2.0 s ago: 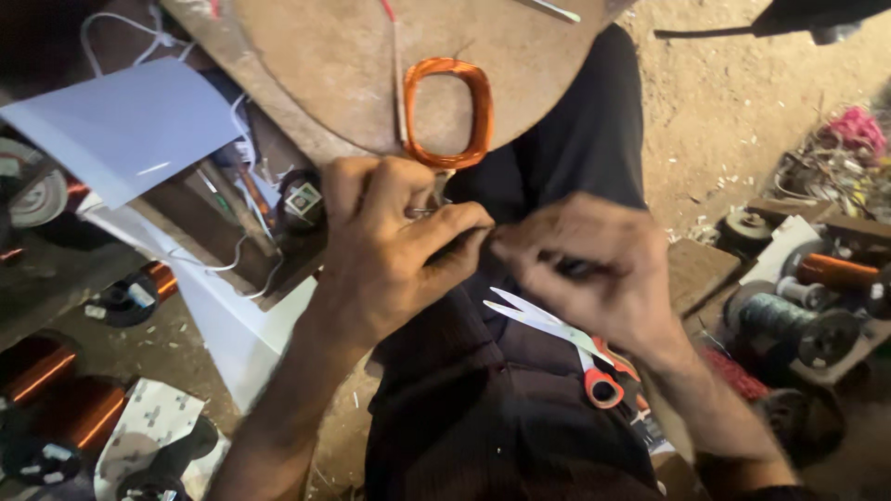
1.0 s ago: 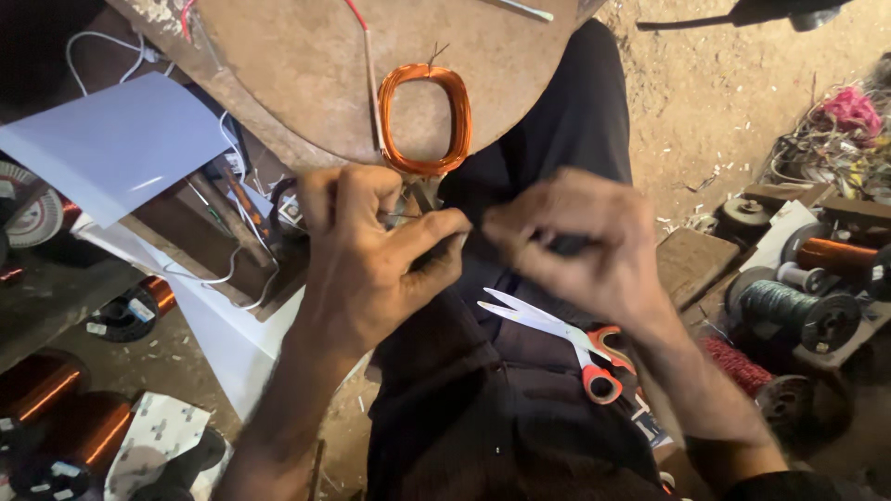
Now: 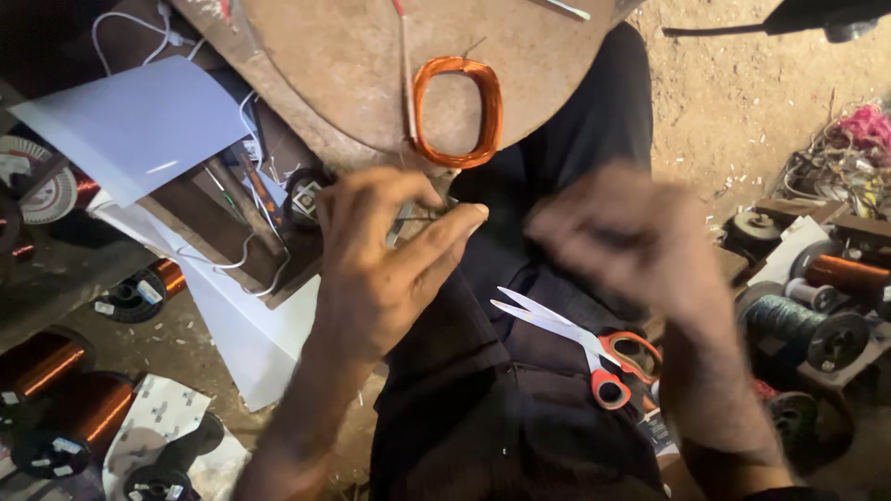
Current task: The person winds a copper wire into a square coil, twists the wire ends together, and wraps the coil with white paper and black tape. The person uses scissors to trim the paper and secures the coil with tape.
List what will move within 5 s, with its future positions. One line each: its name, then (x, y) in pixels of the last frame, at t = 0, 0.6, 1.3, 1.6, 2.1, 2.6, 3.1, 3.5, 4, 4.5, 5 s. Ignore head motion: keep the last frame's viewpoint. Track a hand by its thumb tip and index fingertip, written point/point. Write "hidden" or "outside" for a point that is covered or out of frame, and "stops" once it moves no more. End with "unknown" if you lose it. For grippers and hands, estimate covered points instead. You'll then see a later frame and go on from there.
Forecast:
black lead wire with white sleeve: (420, 218) (450, 248) (441, 250) (447, 246) (451, 237) (443, 229) (434, 233) (433, 229) (396, 217) (402, 220) (414, 228)
left hand: (474, 234)/(481, 208) (425, 265)/(445, 225) (436, 265)/(414, 236) (435, 246)/(445, 239) (437, 237)/(446, 231) (436, 222)/(435, 211) (424, 218)/(426, 209) (420, 212)/(422, 209) (414, 224)/(355, 195) (383, 222)/(328, 213) (368, 281)/(337, 241)
right hand: (569, 209)/(576, 195) (469, 251)/(490, 194) (467, 250)/(498, 192) (465, 243)/(480, 203) (468, 236)/(472, 226) (459, 234)/(465, 228) (452, 239)/(471, 220) (483, 226)/(526, 220) (446, 228)/(431, 177) (421, 237)/(425, 195) (421, 219)/(418, 212)

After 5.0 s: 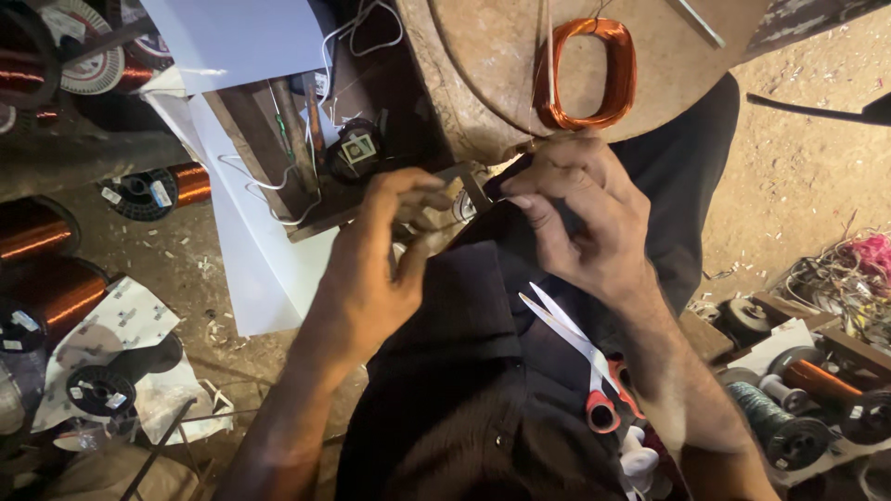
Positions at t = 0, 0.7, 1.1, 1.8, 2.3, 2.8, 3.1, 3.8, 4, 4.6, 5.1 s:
square copper wire coil: (590, 74) (590, 74) (590, 74) (590, 74) (590, 74) (590, 74) (590, 74) (643, 55) (634, 56) (694, 209) (868, 500)
black lead wire with white sleeve: (507, 196) (486, 194) (487, 196) (491, 193) (487, 189) (510, 183) (578, 223) (628, 142) (620, 132) (651, 218) (757, 391)
left hand: (438, 235)/(429, 185) (471, 217)/(456, 187) (465, 212)/(458, 189) (473, 210)/(464, 183) (469, 205)/(459, 180) (486, 209)/(473, 182) (567, 232)/(572, 204) (574, 125)/(606, 91) (586, 162)/(588, 108) (656, 241)/(646, 193) (740, 424)/(712, 329)
right hand: (515, 190)/(520, 181) (512, 183)/(519, 173) (518, 182)/(526, 172) (524, 179)/(524, 156) (523, 174)/(547, 140) (551, 185)/(588, 143) (552, 274)/(586, 187) (683, 142)/(674, 129) (662, 132)/(660, 117) (660, 227)/(651, 193) (780, 381)/(797, 363)

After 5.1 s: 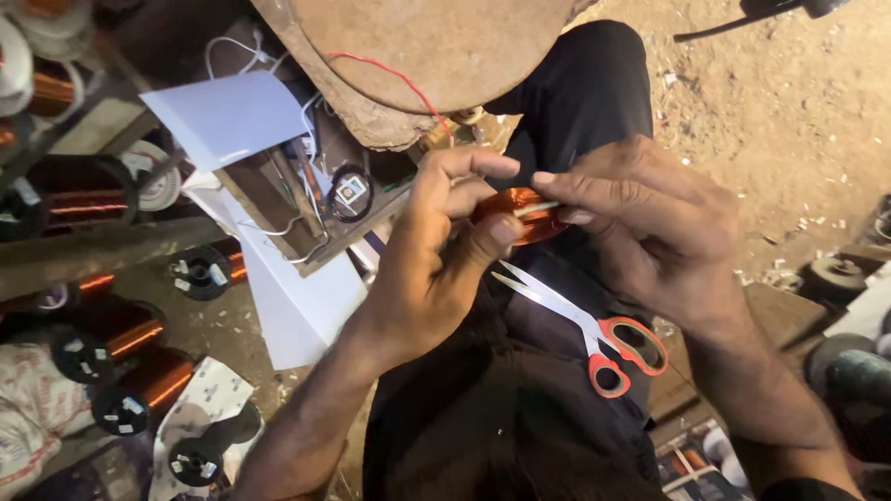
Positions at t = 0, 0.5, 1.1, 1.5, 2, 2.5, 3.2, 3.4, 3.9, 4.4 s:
square copper wire coil: (519, 217) (662, 295) (577, 198) (577, 221) (553, 219) (564, 221) (603, 230) (600, 225) (599, 212) (598, 202)
black lead wire with white sleeve: (536, 209) (786, 329) (651, 171) (634, 184) (585, 200) (607, 203) (630, 205) (635, 205) (627, 191) (645, 180)
left hand: (510, 228)/(491, 176) (641, 322)/(620, 282) (581, 202)/(566, 185) (564, 198)/(560, 193) (547, 179)/(544, 179) (557, 188)/(554, 181) (613, 217)/(622, 187) (616, 209)/(636, 181) (613, 198)/(616, 186) (609, 176)/(606, 171)
right hand: (566, 201)/(552, 177) (773, 466)/(681, 139) (622, 281)/(684, 172) (630, 287)/(706, 170) (603, 277)/(619, 208) (606, 251)/(629, 198) (652, 219)/(651, 202) (637, 220)/(642, 199) (637, 202)/(637, 189) (597, 264)/(621, 244)

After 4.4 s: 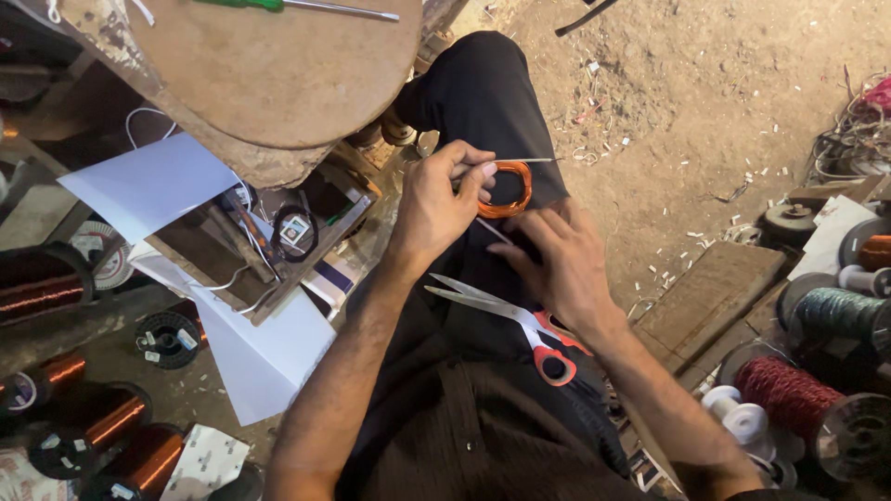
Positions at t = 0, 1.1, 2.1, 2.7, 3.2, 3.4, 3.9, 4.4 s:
square copper wire coil: (501, 189) (498, 179) (383, 146) (238, 100) (238, 109) (288, 160) (416, 259) (466, 282)
black lead wire with white sleeve: (525, 160) (512, 142) (377, 101) (230, 63) (250, 76) (309, 138) (451, 235) (478, 259)
white paper strip: outside outside outside outside outside outside (392, 138) (473, 176)
left hand: (491, 164)/(489, 159) (482, 161)/(483, 158) (345, 135)/(336, 121) (205, 83)/(200, 68) (215, 106)/(207, 83) (277, 161)/(262, 132) (399, 249)/(407, 219) (445, 267)/(452, 249)
right hand: (495, 247)/(511, 225) (509, 220)/(493, 187) (412, 204)/(376, 176) (206, 15)/outside unknown

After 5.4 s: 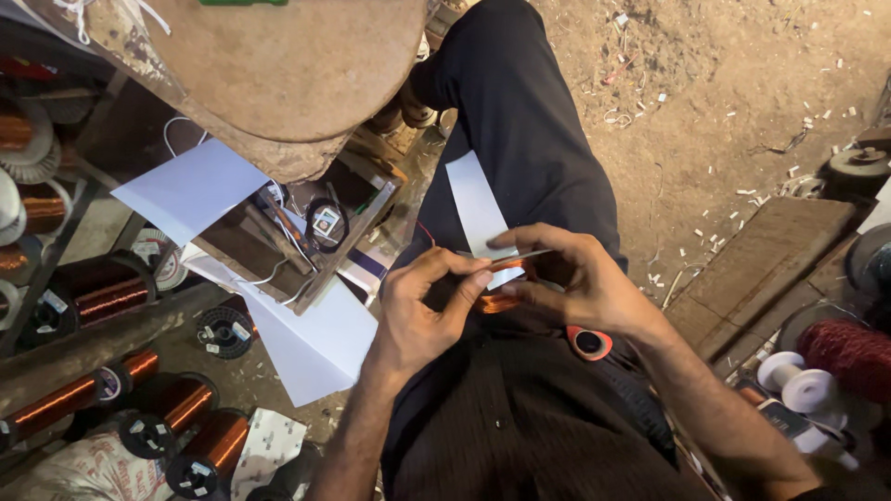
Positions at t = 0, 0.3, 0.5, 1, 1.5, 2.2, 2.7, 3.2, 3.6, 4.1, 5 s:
square copper wire coil: (500, 287) (499, 291) (498, 292) (494, 308) hidden hidden hidden hidden hidden hidden hidden
black lead wire with white sleeve: (518, 257) (517, 265) (521, 265) (520, 280) hidden hidden hidden hidden hidden hidden hidden
white paper strip: (480, 216) (477, 211) (478, 209) (477, 215) (486, 228) (457, 244) (457, 242) (449, 248) (454, 253) (461, 281) (511, 346)
left hand: (485, 275)/(480, 266) (484, 279)/(480, 271) (483, 284)/(479, 272) (482, 306)/(475, 286) (471, 318)/(465, 310) (462, 319)/(462, 319) (475, 331)/(468, 311) (473, 324)/(468, 319) (471, 326)/(442, 282) (462, 328)/(461, 318) (454, 292)/(452, 284)
right hand: (513, 292)/(499, 246) (505, 290)/(495, 264) (508, 288)/(499, 263) (502, 291)/(506, 282) (502, 323)/(494, 304) (495, 332)/(495, 306) (497, 330)/(490, 306) (492, 332)/(493, 314) (491, 331)/(493, 309) (477, 322)/(477, 312) (480, 308)/(499, 306)

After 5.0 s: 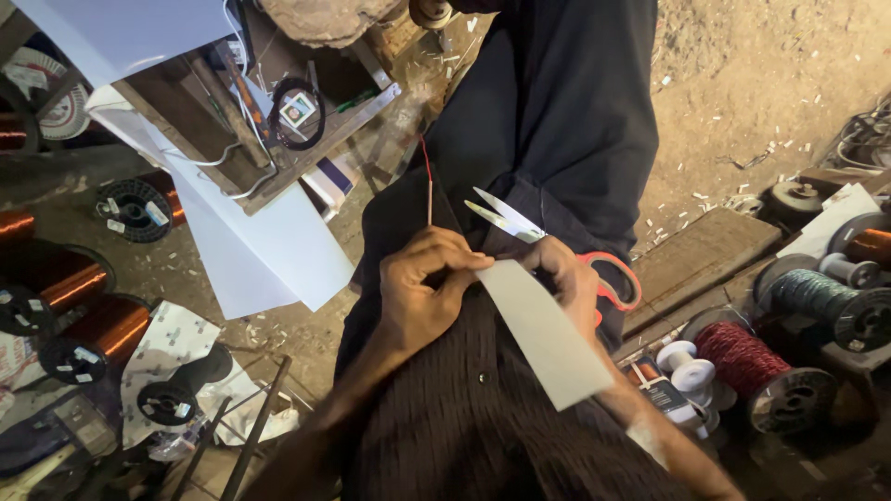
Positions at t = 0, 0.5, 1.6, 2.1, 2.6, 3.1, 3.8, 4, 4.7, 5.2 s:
white paper strip: (544, 331) (522, 368) (523, 343) (510, 355) (528, 347) (506, 327) (472, 269) (471, 269) (508, 318) (549, 198)
left hand: (492, 254)/(498, 246) (482, 281)/(492, 277) (469, 280)/(481, 265) (467, 279)/(477, 264) (466, 283)/(478, 269) (466, 282)/(476, 262) (467, 277)/(463, 259) (466, 272)/(462, 257) (476, 265)/(468, 223) (472, 217)/(463, 175)
right hand: (501, 273)/(521, 276) (510, 284)/(515, 281) (529, 271)/(513, 277) (522, 279)/(500, 271) (509, 283)/(501, 275) (501, 285)/(501, 269) (491, 284)/(488, 265) (497, 280)/(496, 267) (503, 257)/(502, 242) (502, 216)/(496, 210)

